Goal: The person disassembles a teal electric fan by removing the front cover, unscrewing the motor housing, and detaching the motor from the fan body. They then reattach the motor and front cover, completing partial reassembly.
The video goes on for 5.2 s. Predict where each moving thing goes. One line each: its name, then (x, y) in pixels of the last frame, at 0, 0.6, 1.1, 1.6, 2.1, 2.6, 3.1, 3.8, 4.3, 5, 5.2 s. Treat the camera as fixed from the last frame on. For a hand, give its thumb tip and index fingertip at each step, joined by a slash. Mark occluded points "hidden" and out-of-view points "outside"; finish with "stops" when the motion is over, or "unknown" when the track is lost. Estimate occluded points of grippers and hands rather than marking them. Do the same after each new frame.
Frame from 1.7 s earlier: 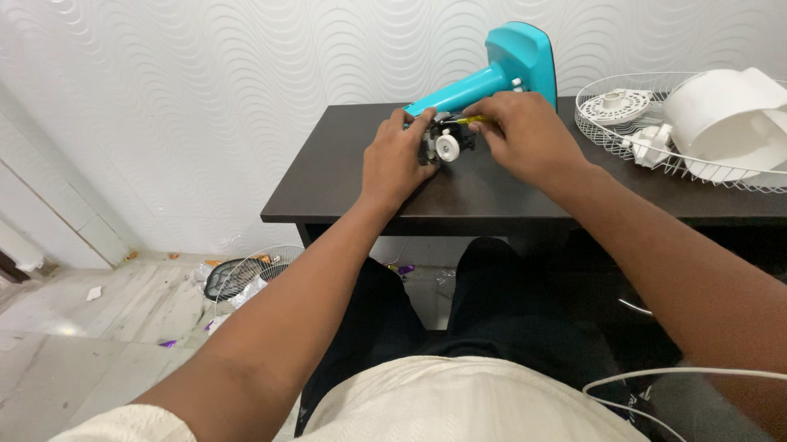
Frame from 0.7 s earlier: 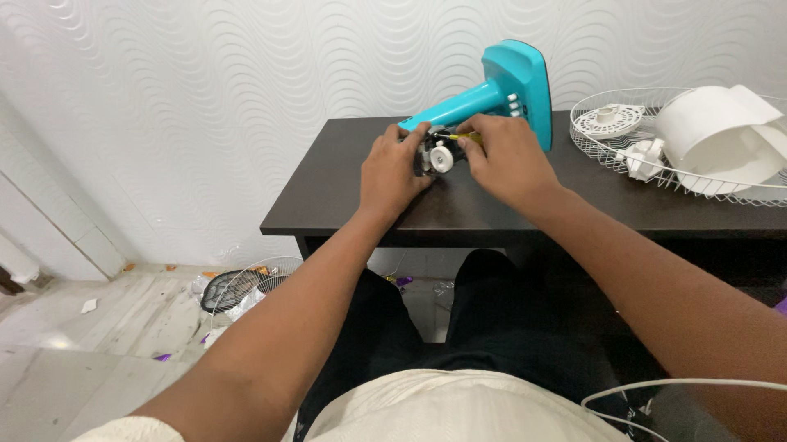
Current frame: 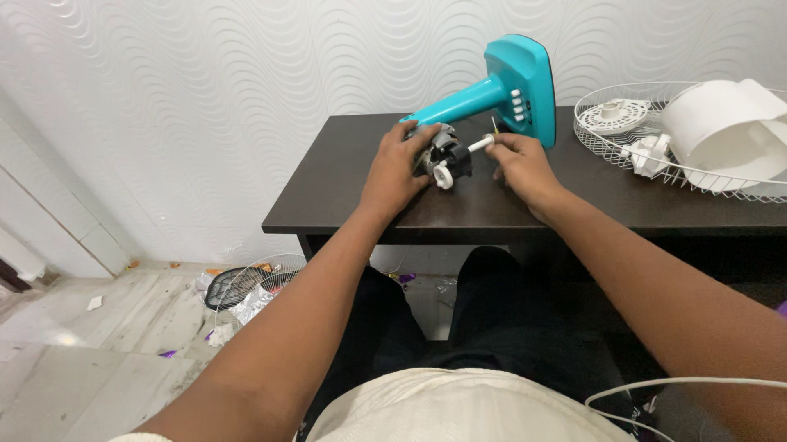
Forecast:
grey metal fan motor with black gearbox: (441, 151) (438, 150) (437, 150) (441, 146) (444, 147) (447, 145) (447, 138) (461, 148) (461, 148) (449, 148) (449, 149)
yellow screwdriver: (498, 135) (495, 134) (484, 134) (509, 128) (511, 130) (558, 124) (774, 130) (774, 68) (496, 117) (501, 136) (499, 135)
white plastic motor housing: (724, 133) (724, 133) (724, 133) (724, 133) (724, 133) (724, 133) (710, 125) (739, 36) (429, 96) (343, 124) (337, 125)
left hand: (430, 182)/(439, 124) (368, 126)/(377, 128) (403, 155)/(395, 154) (417, 159)/(407, 156) (422, 150)/(411, 145) (432, 169)/(415, 141) (515, 156)/(517, 121) (543, 168)/(547, 120) (403, 100)/(373, 94) (327, 127)/(296, 124) (319, 125)/(289, 130)
right hand: (492, 147)/(482, 144) (484, 140)/(485, 148) (485, 135)/(488, 162) (491, 138)/(493, 146) (497, 146)/(493, 146) (557, 153)/(542, 150) (724, 115)/(760, 126) (738, 67)/(758, 75) (469, 124)/(466, 124) (480, 134)/(505, 129) (469, 132)/(496, 136)

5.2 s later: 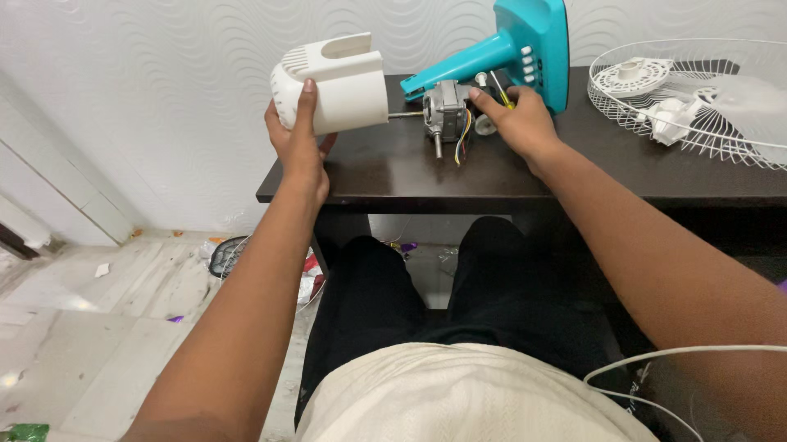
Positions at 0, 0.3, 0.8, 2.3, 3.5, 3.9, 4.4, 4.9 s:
yellow screwdriver: (505, 97) (498, 96) (497, 97) (510, 90) (516, 87) (514, 91) (543, 113) (568, 133)
white plastic motor housing: (331, 87) (325, 96) (361, 106) (369, 111) (377, 120) (377, 121) (353, 108) (354, 108)
left hand: (310, 87)/(281, 94) (301, 88)/(288, 101) (339, 89)/(330, 109) (332, 94)/(311, 87) (339, 98)/(337, 131) (363, 126)/(326, 80) (353, 120)/(309, 84) (354, 119)/(304, 85)
right hand: (473, 93)/(502, 98) (464, 100)/(494, 122) (461, 103)/(482, 110) (491, 92)/(490, 102) (496, 94)/(494, 101) (492, 94)/(492, 100) (510, 79)/(509, 109) (565, 138)/(575, 122)

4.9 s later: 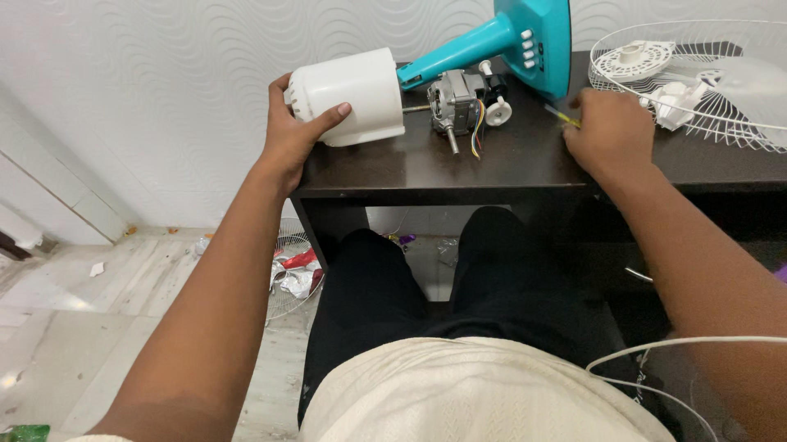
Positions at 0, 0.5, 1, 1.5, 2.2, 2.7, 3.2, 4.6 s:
grey metal fan motor with black gearbox: (459, 102) (458, 99) (442, 103) (438, 105) (461, 98) (473, 96) (471, 97) (481, 99)
yellow screwdriver: (568, 120) (611, 131) (611, 131) (611, 131) (611, 131) (611, 131) (611, 131) (605, 130)
white plastic motor housing: (348, 98) (348, 93) (361, 103) (363, 106) (353, 99) (363, 96) (358, 92) (360, 88)
left hand: (348, 110)/(296, 74) (345, 104)/(297, 75) (360, 118)/(312, 78) (364, 122)/(313, 75) (356, 118)/(292, 68) (373, 116)/(334, 63) (364, 108)/(326, 61) (481, 135)/(481, 90)
right hand: (564, 126)/(574, 109) (500, 69)/(507, 88) (463, 79)/(467, 92) (452, 71)/(449, 90) (493, 76)/(498, 90) (509, 68)/(515, 89) (511, 81)/(511, 90) (580, 118)/(584, 127)

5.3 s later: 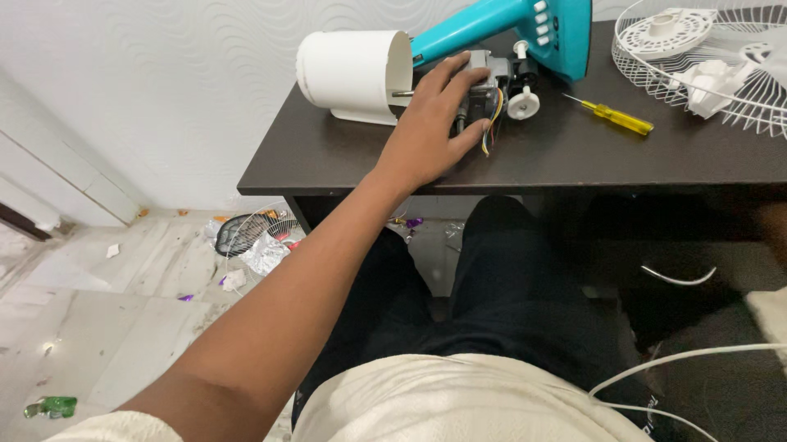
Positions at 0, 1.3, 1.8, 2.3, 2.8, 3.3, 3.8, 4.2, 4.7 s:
grey metal fan motor with black gearbox: (487, 83) (483, 82) (481, 84) (471, 87) (475, 87) (456, 92) (457, 94) (453, 100) (474, 10)
white plastic motor housing: (354, 75) (354, 75) (354, 75) (354, 75) (350, 76) (369, 75) (373, 83) (375, 91) (359, 51)
left hand: (486, 128)/(485, 72) (484, 132)/(483, 72) (483, 131)/(482, 72) (448, 98)/(451, 50) (373, 97)/(330, 29) (379, 134)/(332, 35) (359, 60)/(315, 48) (359, 61)/(344, 59) (304, 38)/(330, 53)
right hand: (681, 176)/(707, 175) (669, 187)/(681, 183) (626, 224)/(637, 220) (549, 92)/(559, 71) (480, 70)/(506, 69) (482, 67)/(486, 77) (487, 61)/(481, 61) (448, 75)/(470, 62) (474, 24)/outside

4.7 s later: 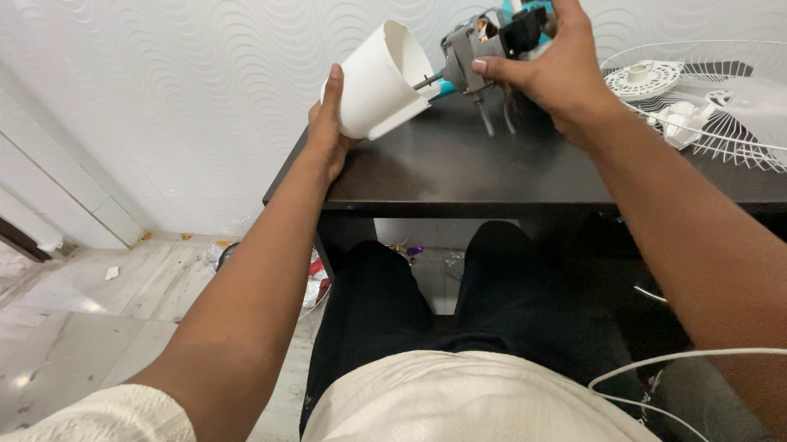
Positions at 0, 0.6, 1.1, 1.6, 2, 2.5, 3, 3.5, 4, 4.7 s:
grey metal fan motor with black gearbox: (480, 54) (453, 46) (459, 62) (444, 57) (440, 39) (451, 68) (461, 77) (454, 77) (448, 75) (463, 41)
white plastic motor housing: (379, 83) (396, 84) (405, 93) (403, 91) (417, 85) (405, 90) (408, 91) (405, 94) (401, 91) (390, 79)
left hand: (334, 71)/(351, 85) (341, 74)/(383, 85) (356, 79)/(380, 91) (352, 72)/(405, 92) (364, 83)/(410, 88) (358, 63)/(391, 80) (379, 68)/(386, 78) (367, 66)/(381, 73) (356, 63)/(394, 71) (336, 65)/(378, 67)
right hand: (479, 65)/(511, 12) (461, 60)/outside (457, 88)/(470, 12) (436, 62)/(465, 16) (431, 36)/(452, 16) (445, 75)/(458, 35) (455, 86)/(471, 53) (450, 89)/(458, 49) (442, 90)/(471, 22) (505, 9)/outside

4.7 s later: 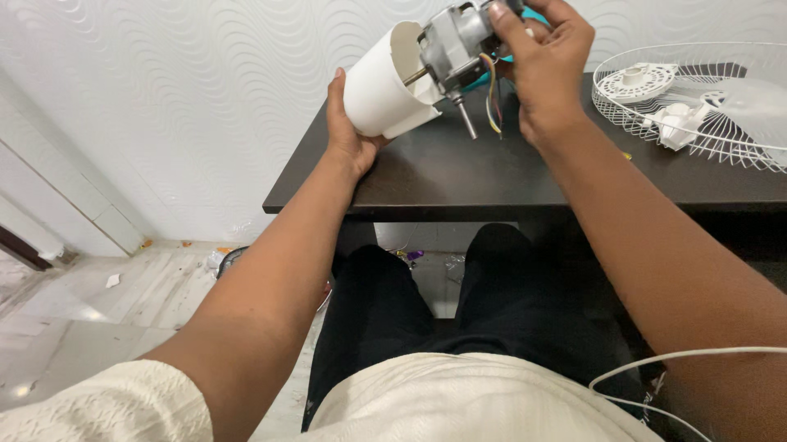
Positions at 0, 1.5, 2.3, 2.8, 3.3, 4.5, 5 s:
grey metal fan motor with black gearbox: (457, 47) (498, 102) (516, 105) (510, 123) (496, 122) (487, 125) (487, 124)
white plastic motor housing: (387, 85) (377, 117) (377, 117) (377, 117) (382, 112) (352, 112) (352, 112)
left hand: (334, 71)/(376, 73) (507, 159)/(513, 69) (518, 139)/(500, 21) (516, 188)/(521, 48) (433, 156)/(427, 69) (506, 165)/(481, 86) (502, 156)/(483, 89)
right hand: (498, 16)/(506, 2) (495, 96)/(470, 109) (483, 139)/(517, 66) (496, 134)/(520, 99) (491, 118)/(513, 103) (483, 100)/(477, 123) (489, 105)/(497, 141)

